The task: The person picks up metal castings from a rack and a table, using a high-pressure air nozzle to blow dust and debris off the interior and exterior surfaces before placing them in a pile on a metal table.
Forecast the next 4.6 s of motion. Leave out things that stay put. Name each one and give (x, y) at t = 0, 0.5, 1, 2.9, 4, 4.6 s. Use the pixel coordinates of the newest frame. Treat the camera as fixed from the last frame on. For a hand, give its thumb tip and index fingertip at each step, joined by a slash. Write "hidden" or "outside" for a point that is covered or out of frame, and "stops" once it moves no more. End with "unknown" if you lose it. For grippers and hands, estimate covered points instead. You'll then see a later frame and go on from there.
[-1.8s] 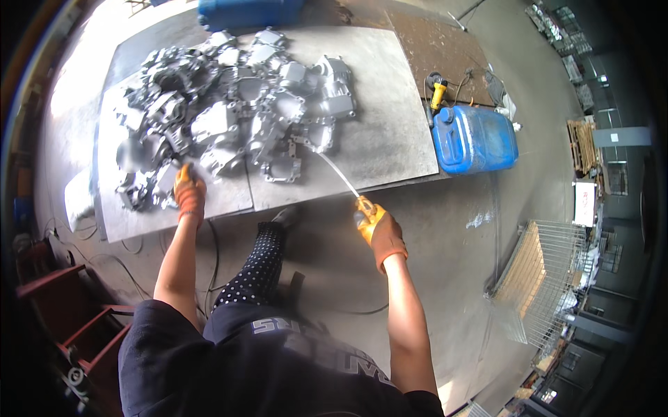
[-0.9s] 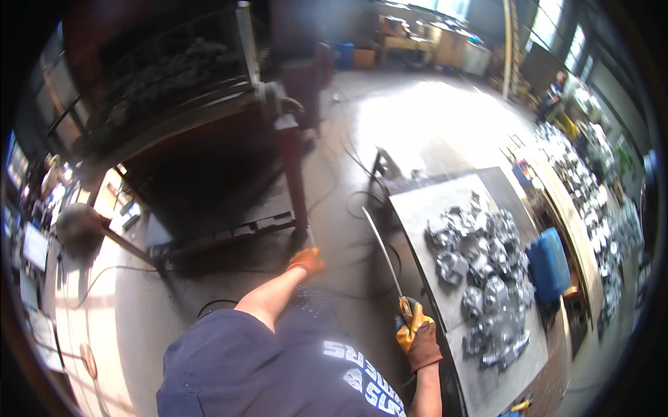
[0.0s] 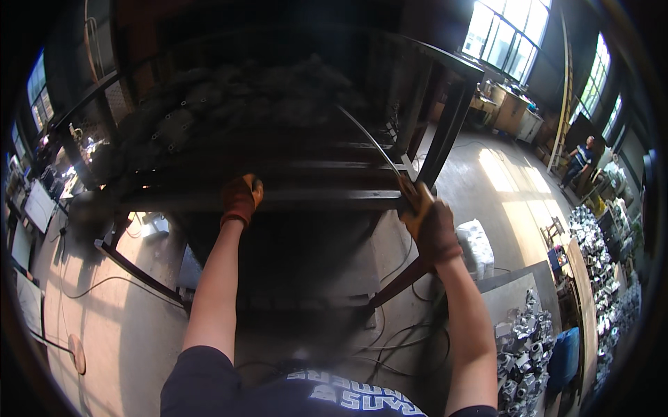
air blow gun with long nozzle: (401, 177) (372, 169) (363, 177) (393, 201) (367, 116) (365, 132)
left hand: (257, 182)/(253, 175) (269, 152)/(260, 131) (309, 112)/(300, 92) (268, 99)/(265, 89) (242, 167)/(231, 156) (242, 170)/(235, 158)
right hand: (405, 211)/(412, 187) (379, 197)/(385, 176) (370, 204)/(384, 198) (383, 233)/(400, 220) (363, 139)/(373, 129) (364, 157)/(365, 140)

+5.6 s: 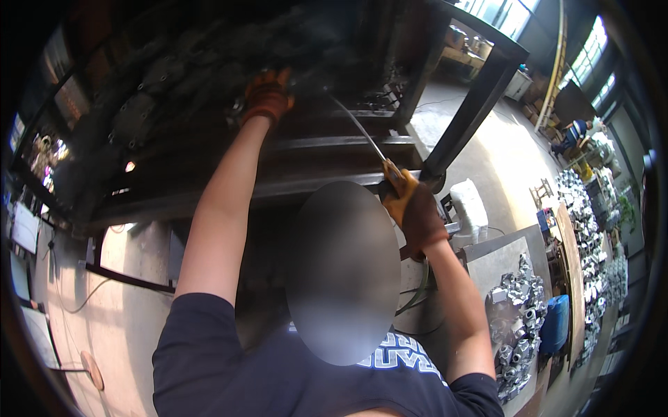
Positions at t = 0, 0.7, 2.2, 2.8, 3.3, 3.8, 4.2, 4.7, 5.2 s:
air blow gun with long nozzle: (386, 163) (458, 243) (387, 189) (399, 147) (395, 174) (323, 104) (324, 93) (302, 99) (288, 111)
pair of silver metal castings: hidden hidden (278, 48) (268, 64) (275, 69) (247, 86) stops
pair of silver metal castings: (269, 92) (284, 65) (349, 105) stops
left hand: (290, 97)/(284, 73) (284, 46)/(293, 41) (266, 46)/(261, 30) (276, 89)/(276, 68) (263, 67)/(254, 46) (206, 159)/(192, 143) (196, 171)/(191, 167) (181, 170)/(186, 163) (166, 181)/(172, 170)
right hand: (384, 195)/(384, 169) (446, 260)/(449, 253) (390, 206)/(390, 198) (400, 177)/(394, 164) (403, 217)/(400, 191) (328, 120)/(328, 102) (325, 91)/(315, 78) (319, 99)/(313, 80) (297, 137)/(293, 112)

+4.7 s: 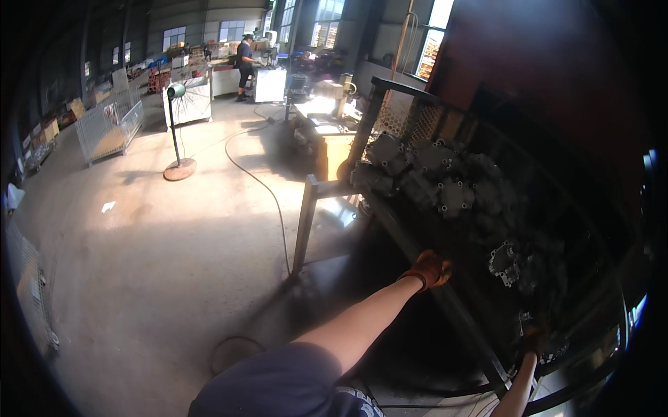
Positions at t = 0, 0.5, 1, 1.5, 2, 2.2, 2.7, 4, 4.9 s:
air blow gun with long nozzle: (529, 322) (527, 321) (522, 321) (518, 337) (529, 336) (531, 335) (536, 332) (526, 327) (532, 310)
right hand: (534, 332)/(544, 318) (515, 337)/(527, 323) (508, 336)/(523, 322) (502, 353)/(515, 345) (512, 351)/(521, 345) (517, 351)/(525, 344) (535, 338)/(543, 331) (522, 336)/(529, 332) (516, 323)/(526, 314)

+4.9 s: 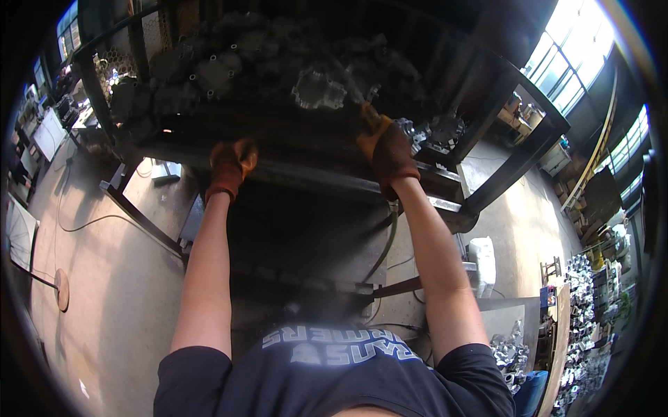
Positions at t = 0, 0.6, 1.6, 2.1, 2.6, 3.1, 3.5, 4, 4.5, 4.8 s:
air blow gun with long nozzle: (365, 107) (392, 126) (413, 131) (444, 159) (429, 181) (467, 258) (476, 320) outside outside outside
pair of silver metal castings: (335, 87) (335, 87) (333, 93) (337, 75) (311, 50) (299, 77) (390, 199) (449, 291) (470, 372) (474, 401)
left hand: (237, 145)/(246, 143) (242, 145)/(245, 139) (344, 103)/(356, 83) (343, 84)/(349, 74) (281, 47)/(296, 46) (267, 69)/(285, 74) (355, 190)/(373, 196) (447, 270)/(437, 281) (469, 352)/(471, 353) (489, 376)/(490, 386)
right hand: (359, 133)/(362, 116) (389, 160)/(392, 143) (415, 149)/(418, 132) (442, 186)/(446, 171) (427, 212)/(429, 192) (442, 289)/(451, 268) (463, 349)/(476, 333) outside outside outside

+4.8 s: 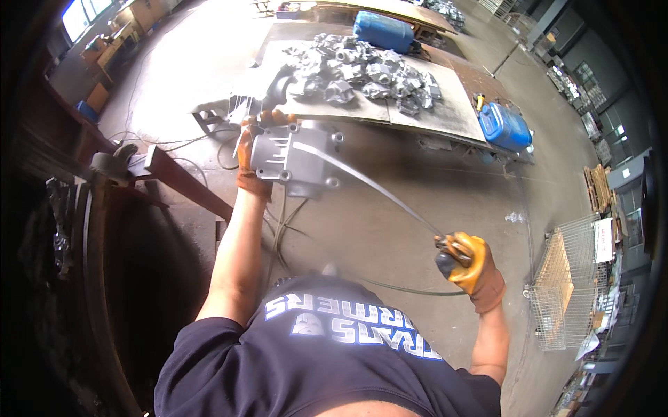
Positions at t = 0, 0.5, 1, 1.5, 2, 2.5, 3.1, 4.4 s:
air blow gun with long nozzle: (443, 238) (473, 239) (487, 237) (491, 214) (494, 166) (467, 153) (496, 149) (482, 150)
pair of silver metal castings: (282, 133) (384, 109) (412, 163) (420, 129) (432, 117) (437, 126) (438, 131) (451, 107)
left hand: (243, 123)/(257, 118) (323, 95)/(330, 102) (384, 170)/(396, 171) (394, 148)/(408, 152) (416, 134)/(419, 141) (422, 144)/(423, 147) (430, 136)/(431, 138) (443, 106)/(442, 111)
right hand: (440, 256)/(446, 246) (471, 252)/(475, 246) (490, 255)/(496, 239) (483, 229)/(481, 223) (493, 171)/(491, 170) (474, 165)/(476, 164) (490, 148)/(490, 150) (477, 148)/(476, 149)

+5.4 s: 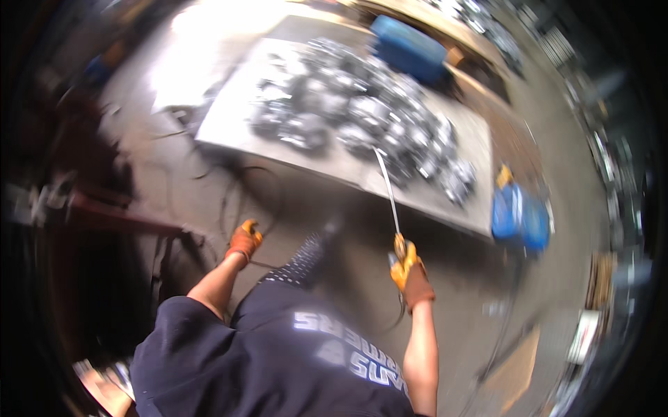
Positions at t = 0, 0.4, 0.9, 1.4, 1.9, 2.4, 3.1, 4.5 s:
air blow gun with long nozzle: (399, 237) (262, 255) (54, 250) (34, 228) (23, 248) hidden (47, 304) (68, 296)
pair of silver metal castings: hidden (22, 241) (22, 241) (34, 226) hidden hidden (56, 350) hidden
left hand: (258, 233)/(256, 223) (181, 292)/(176, 288) unknown
right hand: (392, 261)/(402, 245) (269, 280)/(263, 256) (66, 261)/(54, 245) (41, 242)/(34, 226) (30, 261)/(25, 251) unknown

